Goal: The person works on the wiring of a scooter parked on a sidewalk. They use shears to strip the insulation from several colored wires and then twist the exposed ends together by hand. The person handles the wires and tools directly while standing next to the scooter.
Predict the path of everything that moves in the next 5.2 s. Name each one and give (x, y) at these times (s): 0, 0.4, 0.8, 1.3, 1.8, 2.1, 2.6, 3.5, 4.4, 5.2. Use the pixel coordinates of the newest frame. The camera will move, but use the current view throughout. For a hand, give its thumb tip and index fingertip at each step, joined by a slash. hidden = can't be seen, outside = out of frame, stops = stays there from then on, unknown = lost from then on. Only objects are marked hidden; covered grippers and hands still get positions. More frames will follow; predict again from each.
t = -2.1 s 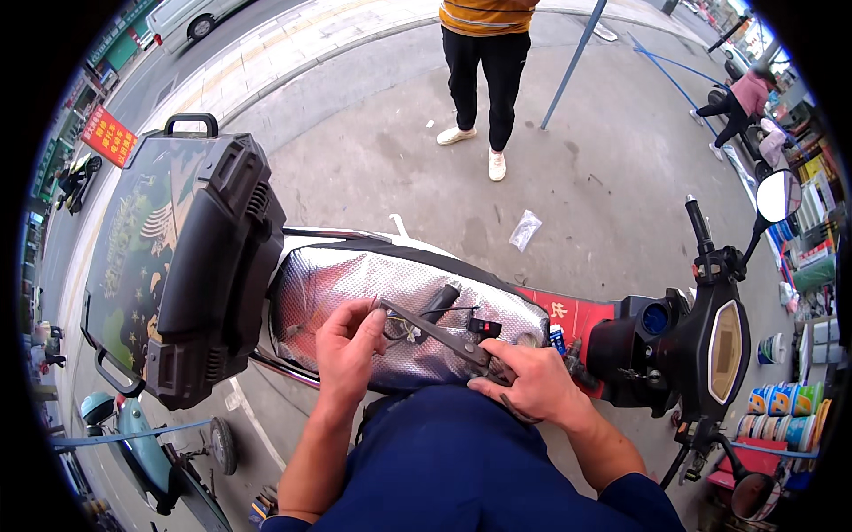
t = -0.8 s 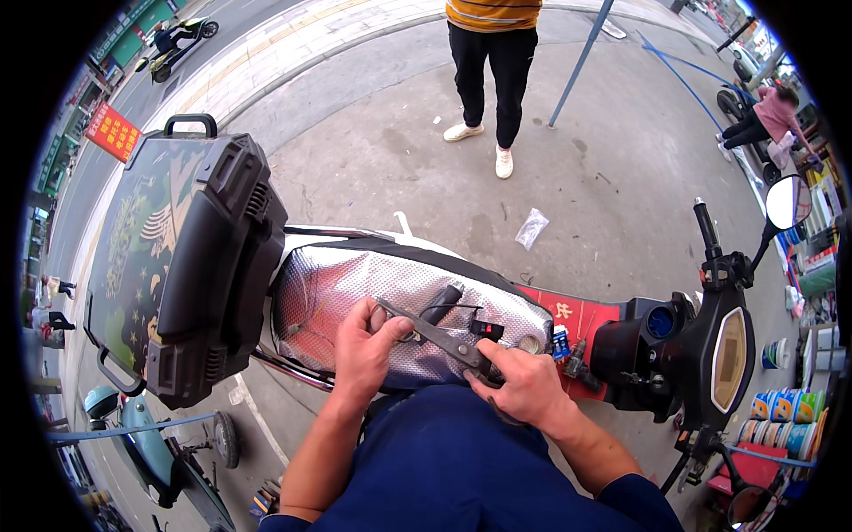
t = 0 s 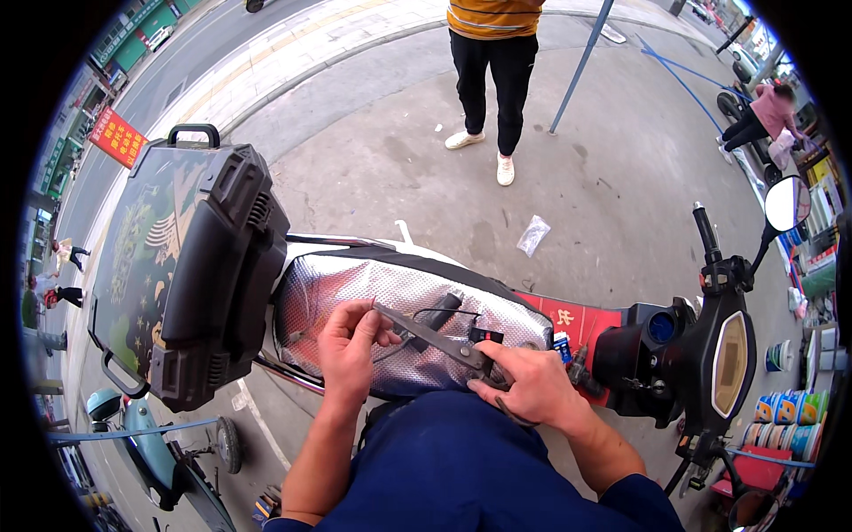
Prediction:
large metal shears: (465, 352) (464, 352) (467, 354) (499, 324) (482, 342) (479, 343) (524, 325) (468, 327) (452, 318) (452, 317)
black cable with colored wire ends: (394, 338) (394, 339) (396, 324) (399, 322) (399, 328) (390, 331) (385, 359) (369, 355) (369, 355) (382, 341)
short wires with plastic connector: (296, 336) (296, 336) (296, 336) (296, 336) (296, 336) (296, 336) (296, 336) (296, 336) (313, 350) (363, 363)
left hand: (375, 313)/(377, 308) (379, 316)/(382, 311) (411, 328)/(387, 336) (393, 310)/(388, 316) (371, 311)/(373, 302) (367, 314)/(371, 301) (372, 357)/(374, 360) (302, 358)/(300, 349) (299, 350)/(304, 345) (365, 369)/(367, 361)
right hand: (476, 386)/(483, 348) (477, 385)/(483, 349) (483, 383)/(489, 352) (493, 350)/(504, 326) (490, 375)/(498, 340) (485, 370)/(497, 342) (512, 352)/(531, 346) (467, 360)/(480, 344) (452, 361)/(466, 334) (382, 370)/(379, 359)

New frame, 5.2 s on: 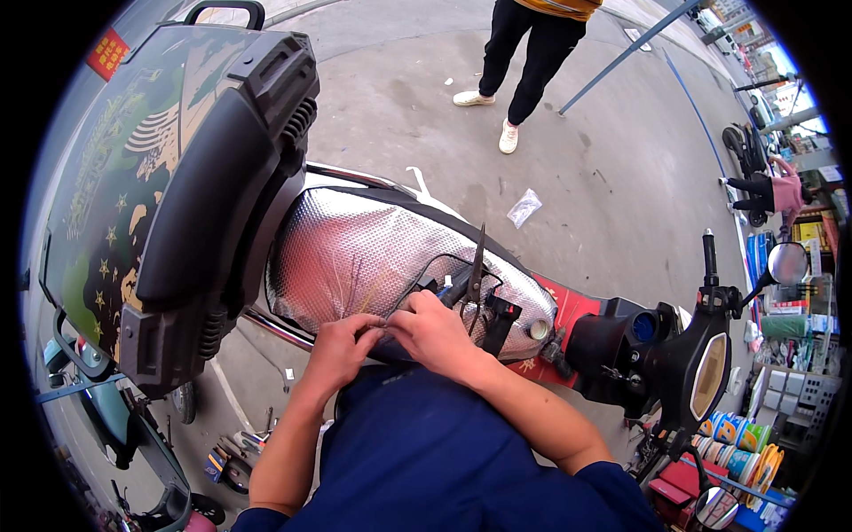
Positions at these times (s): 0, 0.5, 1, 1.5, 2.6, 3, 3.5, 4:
black cable with colored wire ends: (419, 304) (433, 295) (474, 290) (466, 306) (477, 312) (478, 314) (490, 316) (486, 315)
short wires with plastic connector: (377, 323) (405, 300) (455, 307) (458, 317) (467, 325) (469, 328) (459, 331) (468, 338)
left hand: (378, 329)/(379, 320) (394, 299)/(403, 301) (458, 320)/(461, 320) (450, 317)/(454, 316) (462, 328)/(466, 328) (464, 336)/(466, 334) (436, 346)/(445, 324) (458, 346)/(455, 344)
right hand: (399, 332)/(397, 321) (439, 316)/(441, 299) (468, 312)/(462, 307) (466, 325)/(464, 321) (480, 335)/(487, 320) (479, 339)/(488, 332) (501, 335)/(502, 325) (483, 348)/(492, 336)

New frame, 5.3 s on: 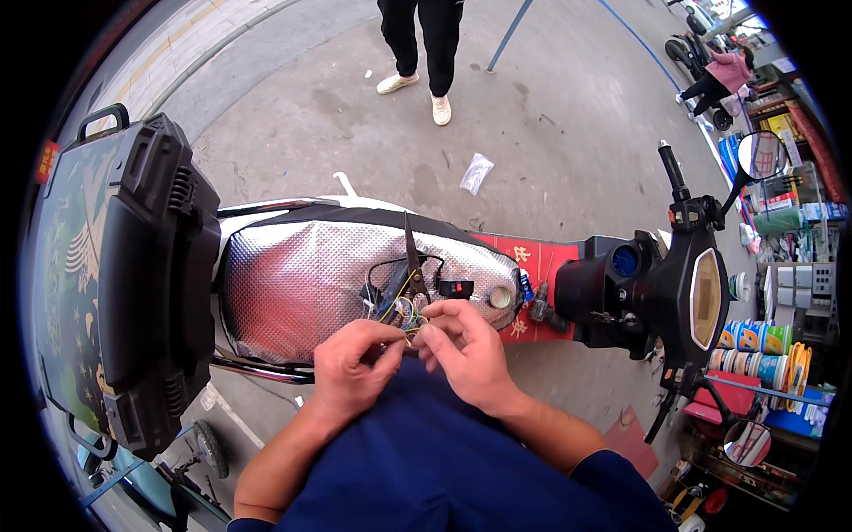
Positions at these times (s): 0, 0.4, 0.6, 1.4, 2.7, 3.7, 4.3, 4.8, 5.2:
black cable with colored wire ends: (410, 321) (405, 313) (409, 313) (410, 309) (414, 306) (410, 299) (412, 305) (406, 305) (405, 299)
short wires with plastic connector: (405, 338) (402, 332) (404, 332) (406, 327) (418, 324) (412, 315) hidden hidden hidden
left hand: (399, 343)/(397, 335) (399, 339)/(397, 331) (401, 340)/(401, 331) (400, 331)/(403, 327) (407, 329)/(408, 322) (407, 325)/(406, 313) (398, 333)/(401, 322) (391, 333)/(393, 323) (387, 328)/(391, 322)
right hand: (423, 331)/(422, 322) (423, 341)/(418, 326) (419, 340)/(419, 326) (428, 325)/(419, 330) (431, 327)/(427, 332) (425, 331)/(428, 320) (413, 331)/(419, 318) (404, 319)/(405, 325) (402, 325)/(408, 318)

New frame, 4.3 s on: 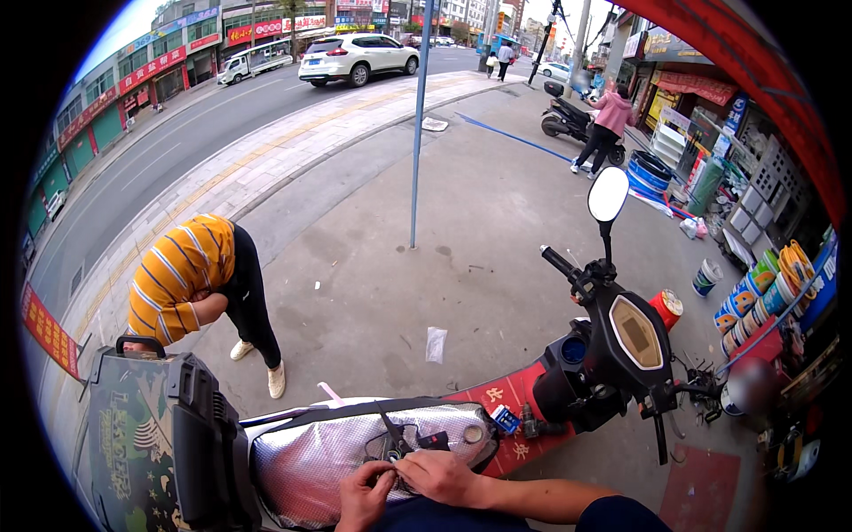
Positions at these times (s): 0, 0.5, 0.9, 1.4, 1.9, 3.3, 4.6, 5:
black cable with colored wire ends: (394, 458) (390, 459) (389, 455) (380, 460) (376, 464) (372, 463) (385, 463) (378, 462)
left hand: (390, 477)/(391, 471) (386, 478)/(386, 472) (383, 477)/(385, 473) (373, 478)/(377, 468) (372, 483)/(370, 477) (357, 476)/(372, 481) (382, 487)/(389, 483) (382, 486)/(388, 482)
right hand: (401, 474)/(401, 464) (393, 468)/(396, 473) (393, 473)/(396, 467) (385, 479)/(390, 476) (382, 484)/(378, 479) (384, 475)/(381, 473) (413, 452)/(401, 437) (393, 459)/(389, 453)

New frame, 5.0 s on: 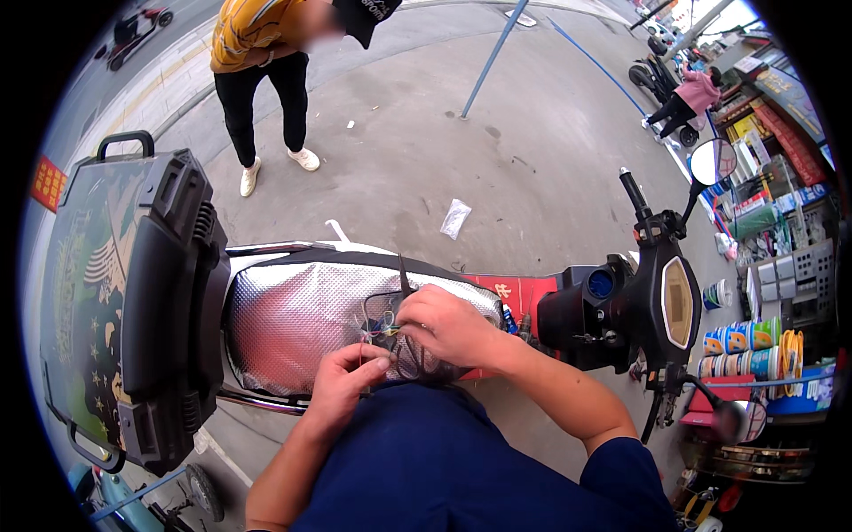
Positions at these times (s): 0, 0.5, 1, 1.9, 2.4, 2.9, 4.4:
black cable with colored wire ends: (387, 331) (403, 340) (397, 339) (397, 334) stops
right hand: (407, 332)/(405, 323) (423, 354)/(421, 346) (419, 372)/(410, 358) (414, 360)/(412, 352) (413, 346)/(411, 347) stops

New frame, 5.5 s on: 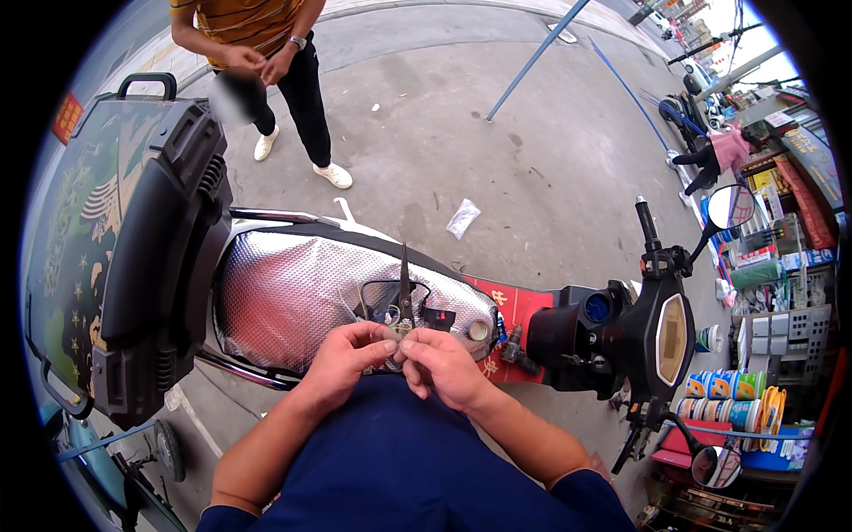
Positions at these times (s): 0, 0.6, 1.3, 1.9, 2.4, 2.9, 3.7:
left hand: (392, 346)/(397, 343) (389, 342)/(394, 336) (387, 339)/(389, 338) (386, 338)/(388, 340) (384, 338)/(384, 346) (383, 352)/(382, 355) (386, 343)/(389, 343)
right hand: (407, 341)/(399, 358) (404, 339)/(407, 337) (406, 339)/(399, 359) (403, 337)/(400, 353) (395, 344)/(399, 336) (391, 321)/(389, 332) (395, 338)/(393, 334)

